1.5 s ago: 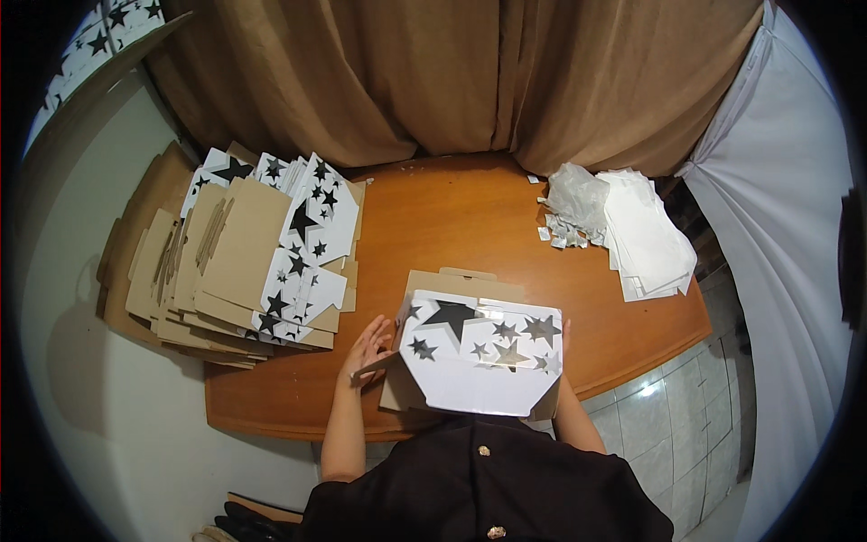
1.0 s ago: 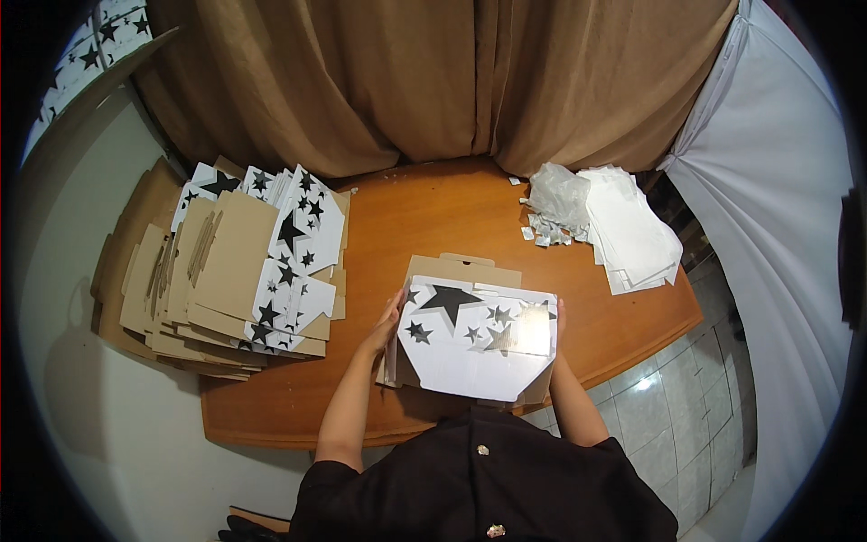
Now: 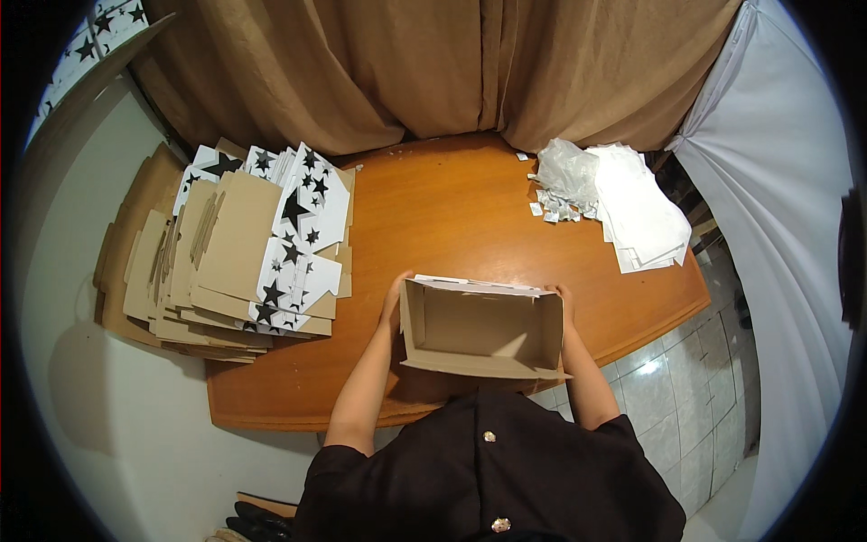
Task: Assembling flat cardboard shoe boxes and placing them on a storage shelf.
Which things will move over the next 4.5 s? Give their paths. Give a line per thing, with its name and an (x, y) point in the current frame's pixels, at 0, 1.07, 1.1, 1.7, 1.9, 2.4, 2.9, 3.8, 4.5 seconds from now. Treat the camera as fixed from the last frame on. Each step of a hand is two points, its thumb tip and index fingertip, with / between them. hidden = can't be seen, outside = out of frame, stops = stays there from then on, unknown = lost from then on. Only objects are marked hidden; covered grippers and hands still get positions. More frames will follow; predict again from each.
white star-patterned shoe box: (482, 327) (497, 317) (499, 311) (500, 306) (500, 304) (500, 304) (497, 300) (496, 306) (500, 269)
left hand: (405, 277)/(416, 275) (402, 308)/(399, 291) (418, 326)/(413, 305) (440, 327)/(425, 291) (438, 317)/(400, 280) (445, 332)/(431, 295) (445, 336)/(446, 313) (451, 300)/(410, 268) (412, 282)/(393, 251)
right hand: (547, 286)/(542, 288) (584, 294)/(591, 280) (578, 297)/(587, 281) (578, 298)/(574, 282) (559, 307)/(564, 283) (539, 315)/(567, 283) (538, 309)/(548, 287) (539, 309)/(566, 283) (586, 284)/(572, 279)

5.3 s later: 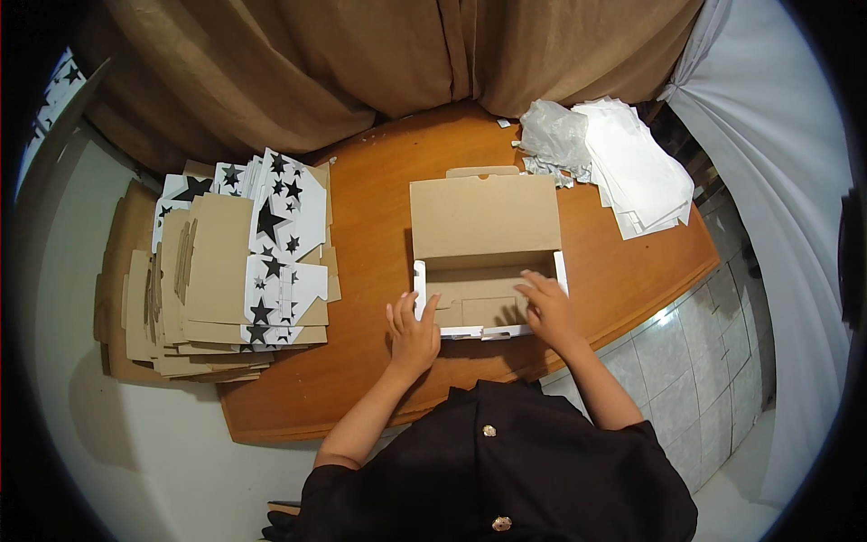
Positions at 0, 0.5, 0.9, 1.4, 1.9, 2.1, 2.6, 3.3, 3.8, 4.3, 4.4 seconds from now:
white star-patterned shoe box: (488, 271) (489, 268) (501, 257) (546, 227) stops
white tissue paper sheet: hidden hidden hidden (636, 162) (639, 165) (644, 182) (617, 221) (543, 241) (528, 243) (532, 290) (525, 289)
left hand: (425, 322)/(427, 294) (477, 325)/(474, 288) (492, 317)/(482, 281) (524, 262)/(518, 243) (589, 241)/(588, 226) (591, 228)/(581, 245) (593, 249)/(584, 242) (500, 280)/(484, 268) (545, 270)/(542, 241) (538, 286)/(535, 268) (533, 289)/(529, 271)
right hand: (531, 308)/(519, 289) (486, 322)/(490, 285) (501, 297)/(489, 275) (647, 237)/(646, 224) (644, 227)/(643, 222) (633, 238)/(633, 235) (623, 287)/(617, 268) (585, 280)/(579, 260) (584, 196)/(581, 189) stops

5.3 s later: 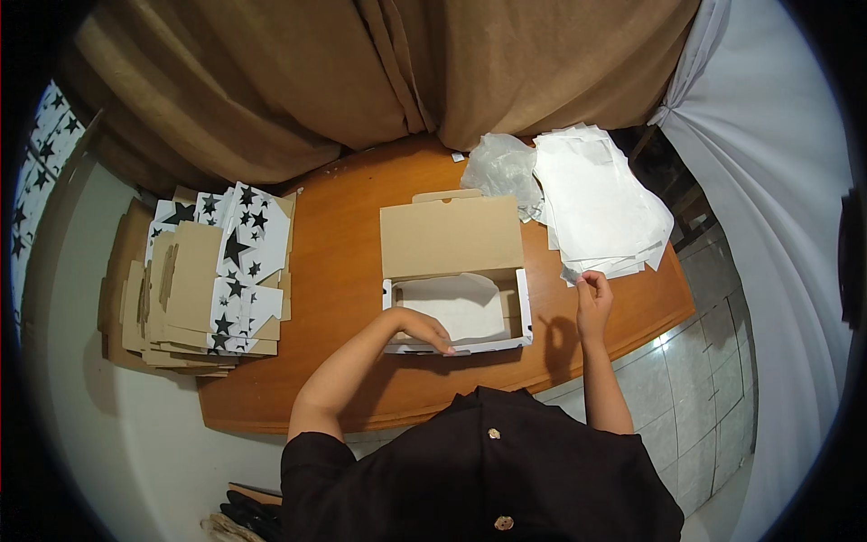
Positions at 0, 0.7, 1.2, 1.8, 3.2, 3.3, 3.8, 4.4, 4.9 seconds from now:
white star-patterned shoe box: (454, 279) (452, 280) (452, 284) (451, 285) (445, 297) stops
small silica gel packet: (572, 276) (530, 289) (491, 285) (456, 331) hidden hidden hidden hidden hidden
left hand: (453, 354)/(444, 358) (450, 298)/(457, 271) (446, 338)/(456, 336) (424, 360)/(421, 338) (440, 359)/(439, 338) (437, 359)/(437, 340) (431, 361)/(436, 347) (438, 351)/(433, 336) (441, 349)/(441, 343)
right hand: (581, 279)/(581, 279) (541, 293)/(542, 293) (503, 294)/(506, 291) (519, 243)/(544, 221) (485, 327)/(502, 306) (485, 330)/(501, 309) (491, 339)/(501, 317) (485, 345)/(485, 335) (469, 356)/(463, 345)

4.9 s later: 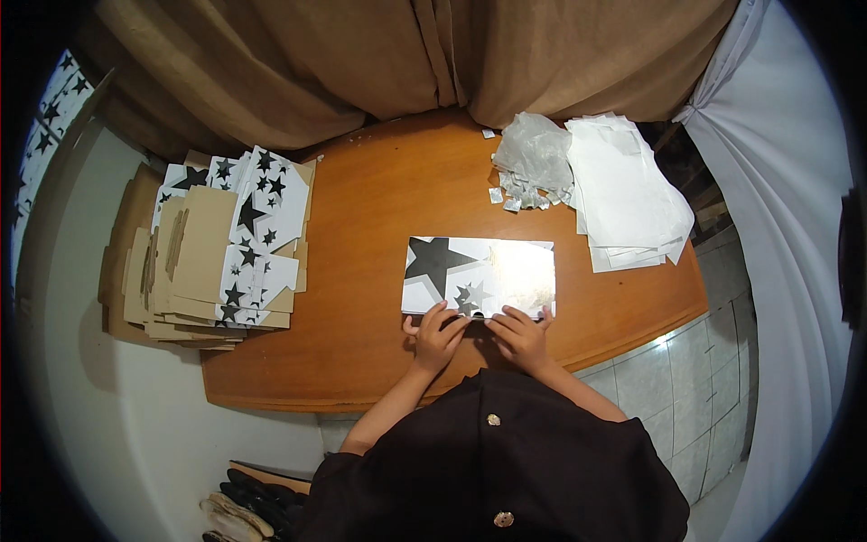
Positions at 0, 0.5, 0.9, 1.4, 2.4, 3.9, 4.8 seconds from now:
white star-patterned shoe box: (480, 278) (478, 278) (478, 278) (479, 277) (480, 274) (424, 301) (340, 500)
left hand: (465, 327)/(467, 321) (466, 325)/(468, 320) (467, 326)/(467, 323) (465, 327)/(468, 326) (469, 315)/(464, 303) (416, 352)/(394, 334) (465, 529)/outside
right hand: (495, 336)/(490, 324) (493, 331)/(488, 322) (490, 333)/(488, 324) (491, 332)/(487, 325) (490, 317)/(491, 308) (486, 345)/(485, 314) (463, 454)/(479, 423)

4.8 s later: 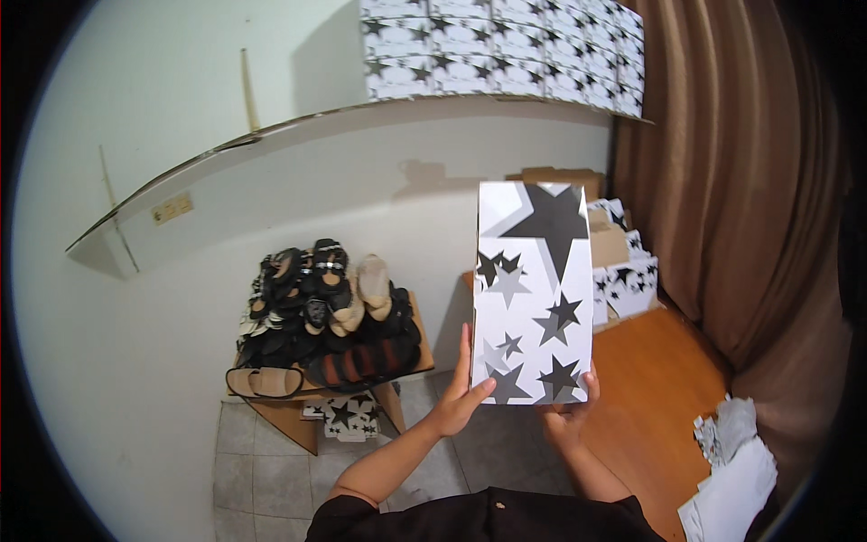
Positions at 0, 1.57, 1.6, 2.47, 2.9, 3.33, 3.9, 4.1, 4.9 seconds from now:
white star-patterned shoe box: (532, 293) (332, 81) (333, 82) (330, 93) (330, 93) (330, 93) hidden hidden hidden
white star-patterned shoe box: (619, 268) (619, 268) (619, 268) (619, 268) (619, 268) (619, 268) (594, 280) (599, 281) (631, 315)
left hand: (494, 379)/(462, 330) (294, 96)/(287, 87) (298, 95)/(291, 88) (302, 99)/(292, 91) (322, 185)/(314, 168) (495, 305)/(498, 298) (564, 318)/(560, 312) (568, 317)/(564, 315) (559, 289)/(563, 289)
right hand: (532, 403)/(586, 376) (360, 93)/(363, 70) (362, 93)/(364, 71) (374, 54)/(383, 46) (435, 190)/(438, 179) (534, 299)/(539, 293) (572, 336)/(576, 334) (584, 334)/(588, 333) (665, 430)/(679, 433)

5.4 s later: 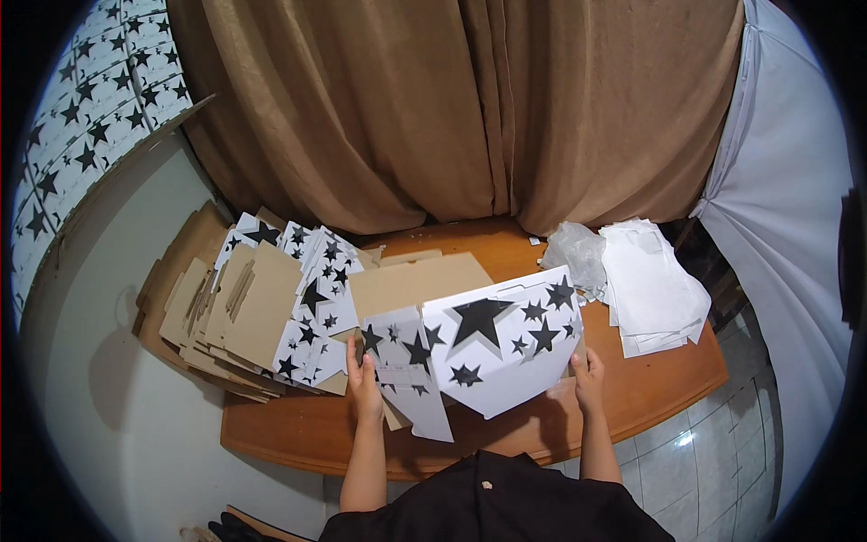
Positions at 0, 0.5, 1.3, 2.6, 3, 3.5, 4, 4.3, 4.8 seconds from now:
white star-patterned shoe box: (463, 339) (477, 357) (516, 405) (514, 391) (510, 379) stops
left hand: (366, 356)/(354, 338) (378, 366)/(379, 349) (443, 372)/(456, 376) (419, 373)/(419, 366) (459, 412)/(449, 387) (450, 400)/(432, 372) (451, 396)/(458, 385) (458, 399)/(461, 378) (474, 404)/(466, 377)
right hand: (576, 357)/(573, 349) (579, 371)/(574, 352) (588, 367)/(574, 362) (611, 350)/(606, 340) (580, 366)/(580, 341) (574, 365)/(573, 341) (549, 378)/(542, 364) (545, 369)/(537, 346) (550, 361)/(565, 328)

